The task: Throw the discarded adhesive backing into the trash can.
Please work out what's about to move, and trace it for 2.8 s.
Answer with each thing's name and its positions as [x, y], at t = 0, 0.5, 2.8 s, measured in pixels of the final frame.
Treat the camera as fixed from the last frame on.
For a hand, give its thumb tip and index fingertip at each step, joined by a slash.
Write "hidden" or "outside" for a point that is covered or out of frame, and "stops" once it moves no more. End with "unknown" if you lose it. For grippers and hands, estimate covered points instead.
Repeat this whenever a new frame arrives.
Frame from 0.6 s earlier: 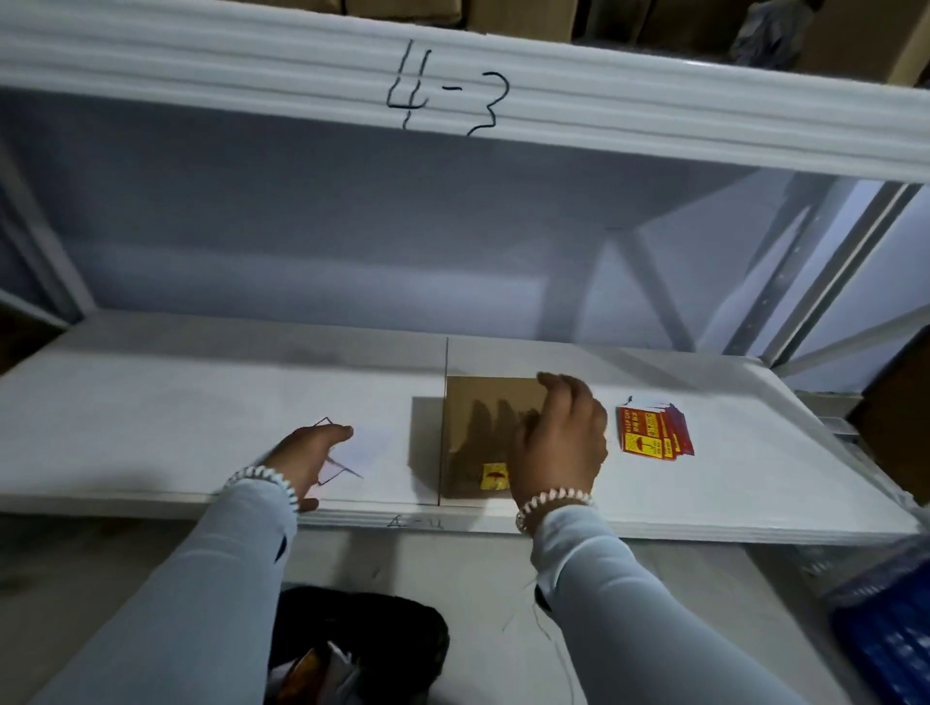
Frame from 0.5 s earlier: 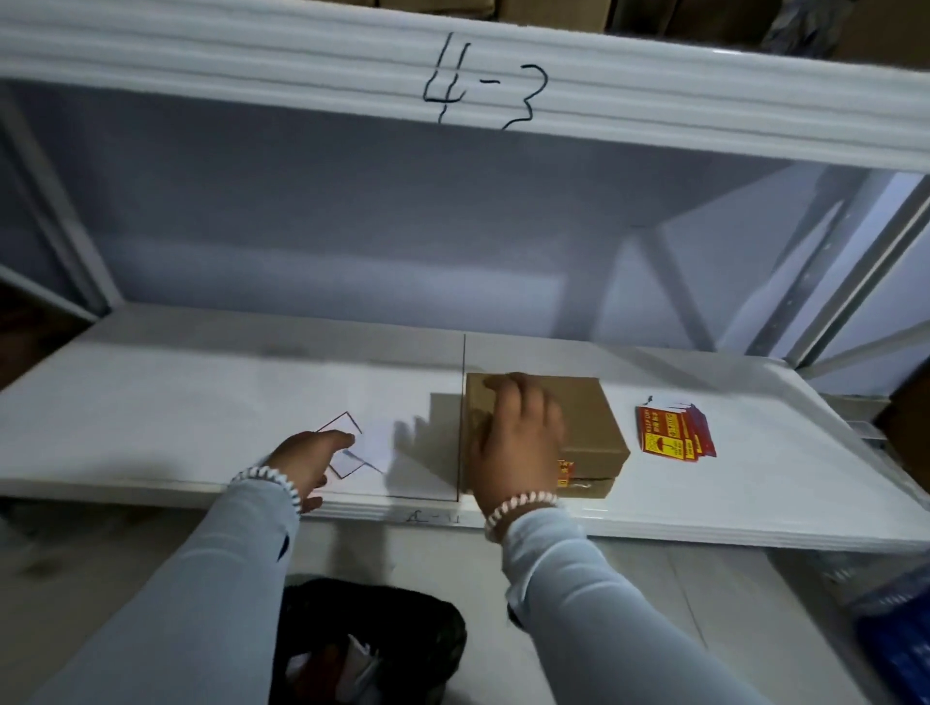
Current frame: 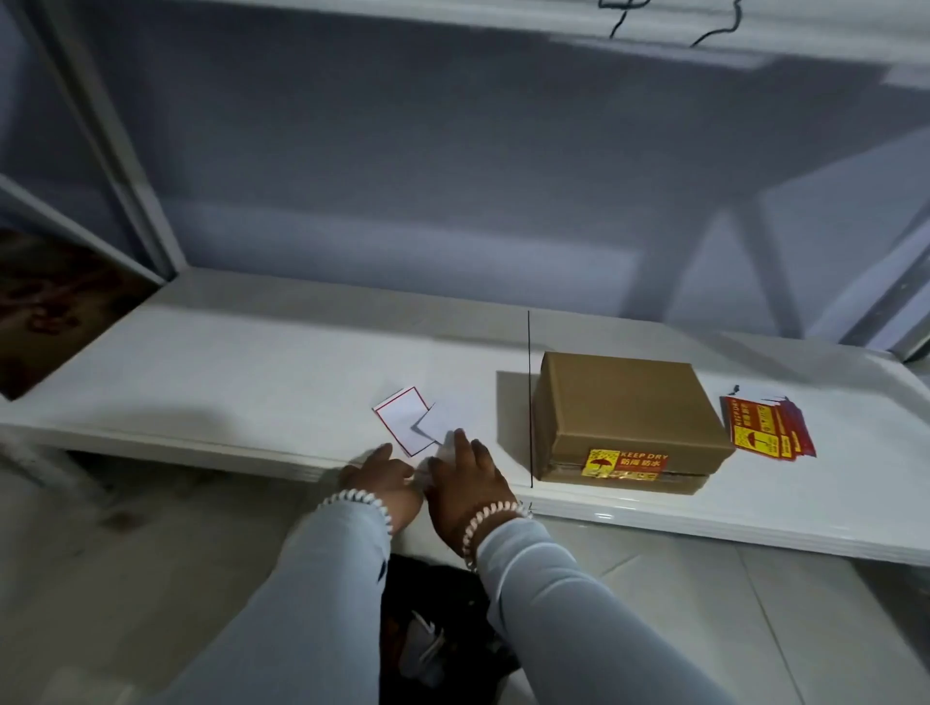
white adhesive backing papers: [421, 420] [417, 419] [413, 652]
right hand: [431, 485]/[432, 454] [440, 447]/[439, 427] [426, 558]/[419, 539]

